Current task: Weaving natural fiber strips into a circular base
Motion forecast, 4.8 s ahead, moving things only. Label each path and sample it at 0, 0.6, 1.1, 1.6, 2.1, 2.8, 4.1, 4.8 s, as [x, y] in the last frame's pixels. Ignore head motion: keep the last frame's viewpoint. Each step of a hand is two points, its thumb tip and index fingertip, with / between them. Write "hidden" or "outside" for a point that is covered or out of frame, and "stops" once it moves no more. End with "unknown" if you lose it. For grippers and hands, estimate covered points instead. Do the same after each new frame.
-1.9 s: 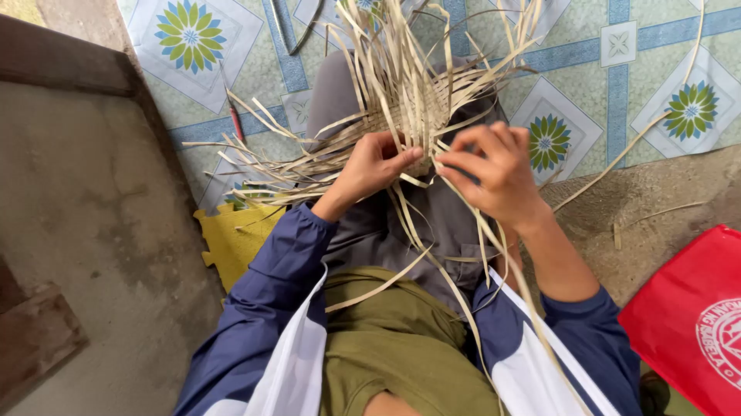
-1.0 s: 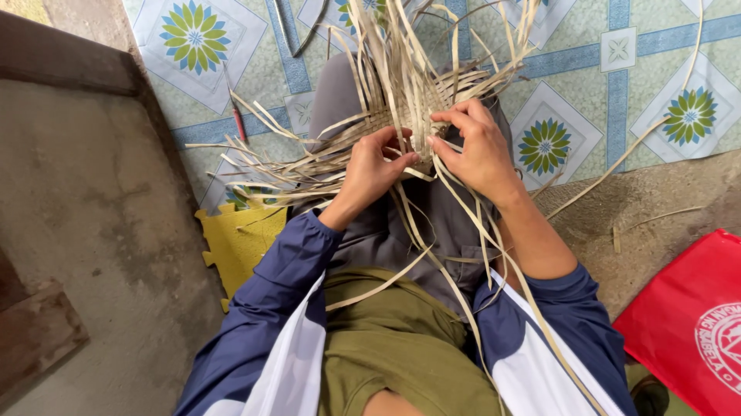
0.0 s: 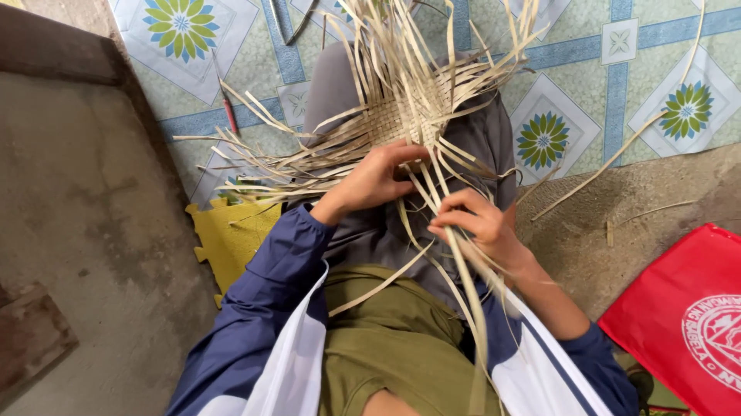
left hand: [415, 188]/[435, 158] [429, 167]/[423, 160] [382, 161]/[392, 150] [419, 243]/[417, 237] [394, 186]/[403, 198] [408, 167]/[418, 136] [410, 166]/[414, 150] [411, 168]/[421, 147]
right hand: [431, 228]/[431, 223] [479, 260]/[463, 251] [468, 183]/[469, 181] [401, 166]/[399, 152] [424, 137]/[429, 133] [502, 129]/[470, 134] [502, 160]/[509, 154] [422, 142]/[416, 124]

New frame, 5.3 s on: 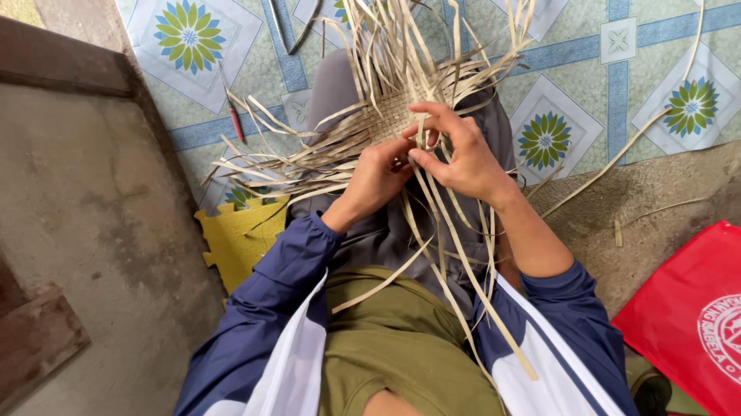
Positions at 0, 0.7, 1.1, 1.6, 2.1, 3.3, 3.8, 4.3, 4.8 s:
left hand: [415, 168]/[417, 153] [430, 168]/[437, 144] [425, 167]/[429, 145] [428, 149]/[428, 145] [414, 135]/[411, 153] [401, 171]/[375, 108] [397, 177]/[389, 130] [397, 172]/[397, 123] [392, 174]/[423, 165]
right hand: [407, 155]/[405, 108] [491, 180]/[512, 142] [411, 159]/[406, 145] [491, 147]/[483, 138] [443, 160]/[447, 154] [409, 167]/[418, 152] [396, 180]/[411, 158] [435, 235]/[441, 232] [643, 222]/[631, 207]

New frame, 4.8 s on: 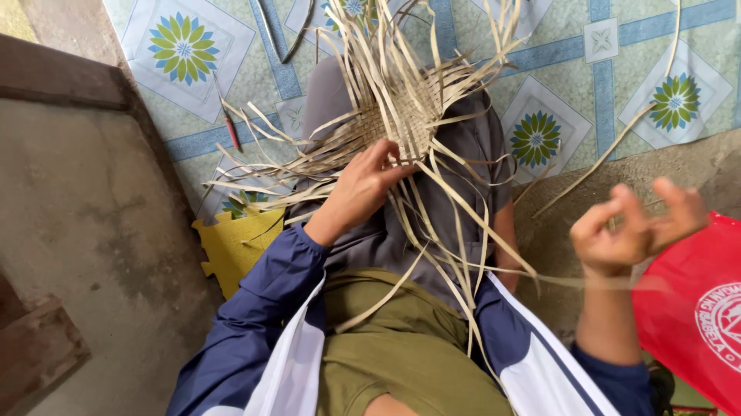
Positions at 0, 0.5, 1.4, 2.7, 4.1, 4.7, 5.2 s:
left hand: [386, 173]/[416, 164] [342, 141]/[379, 117] unknown
right hand: [631, 208]/[619, 194] [407, 162]/[398, 121] [422, 149]/[400, 150] [506, 218]/[493, 200] [404, 168]/[413, 144] [401, 158]/[415, 154] [405, 174]/[427, 170]

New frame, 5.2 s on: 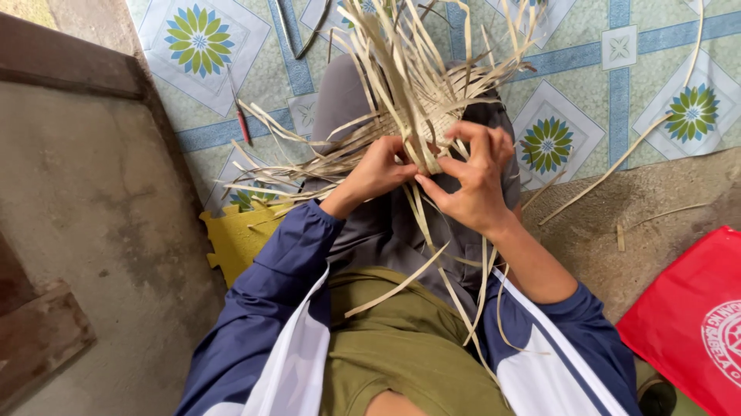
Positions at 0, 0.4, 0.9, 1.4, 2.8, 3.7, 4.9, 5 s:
woven fiber base with loose strips: [424, 122] [429, 125] [426, 134] [416, 138] [415, 135] [401, 143] [419, 128] [420, 123]
left hand: [434, 173]/[427, 166] [434, 176]/[428, 179] [411, 147]/[407, 165] [411, 190]/[414, 181] [406, 147]/[350, 81] [453, 303]/[450, 291] [398, 178]/[393, 177] [393, 179]/[391, 174]
right hand: [417, 175]/[440, 172] [430, 214]/[441, 207] [457, 223]/[448, 219] [417, 188]/[419, 168] [459, 213]/[436, 221] [394, 190]/[390, 186] [431, 181]/[419, 142] [423, 185]/[398, 147]

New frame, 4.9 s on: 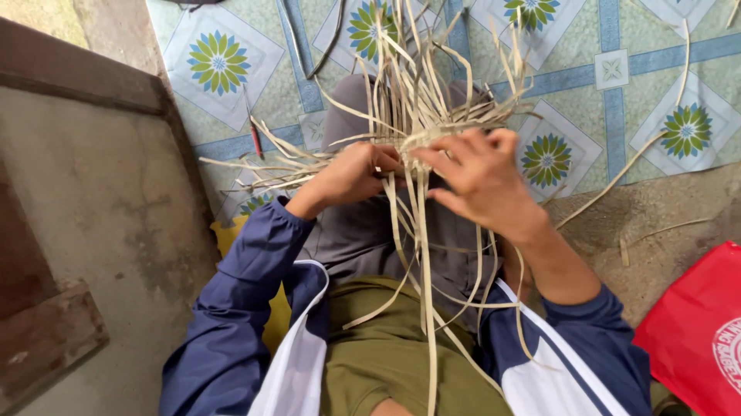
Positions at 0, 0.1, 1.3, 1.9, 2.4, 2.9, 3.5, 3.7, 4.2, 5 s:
woven fiber base with loose strips: [421, 141] [422, 137] [425, 170] [415, 166] [415, 163] [413, 164] [411, 159] stops
left hand: [401, 189]/[397, 187] [396, 189]/[394, 185] [419, 206]/[413, 191] [407, 213]/[402, 198] [416, 209]/[408, 189] [407, 208]/[395, 181] [399, 204]/[392, 185] [401, 199]/[394, 193] [404, 203]/[409, 186] [379, 190]/[391, 193]
right hand: [433, 190]/[421, 153] [425, 195]/[402, 158] [421, 207]/[426, 194] [413, 202]/[426, 191] [408, 205]/[422, 194] [404, 205]/[418, 197] [403, 198]/[419, 186] [398, 201]/[418, 187] [427, 195]/[442, 192] [412, 194]/[417, 181]

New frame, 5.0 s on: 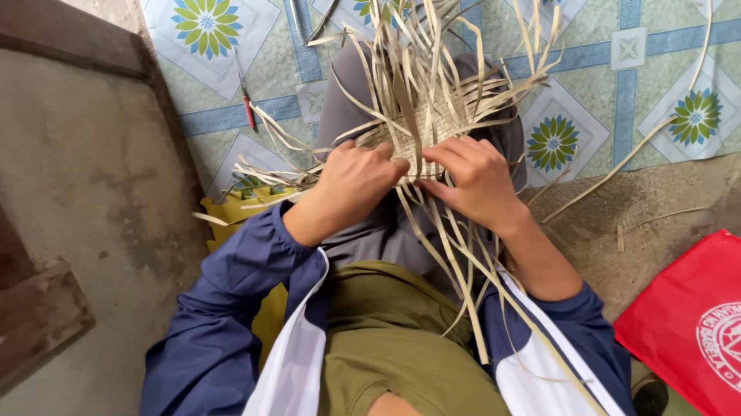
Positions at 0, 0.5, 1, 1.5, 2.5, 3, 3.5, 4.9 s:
woven fiber base with loose strips: [424, 136] [428, 132] [446, 126] [442, 132] [436, 130] stops
left hand: [384, 171]/[397, 173] [386, 199]/[391, 158] [417, 168]/[421, 160] [430, 174]/[425, 174] [430, 169]/[426, 151] [423, 187]/[420, 150] [425, 181]/[418, 153] [431, 176]/[424, 156]
right hand: [419, 175]/[426, 161] [452, 153]/[449, 149] [484, 142]/[470, 119] [438, 166]/[451, 148] [428, 167]/[438, 155] [428, 161]/[442, 152] [419, 156]/[441, 154] [412, 158]/[433, 156]

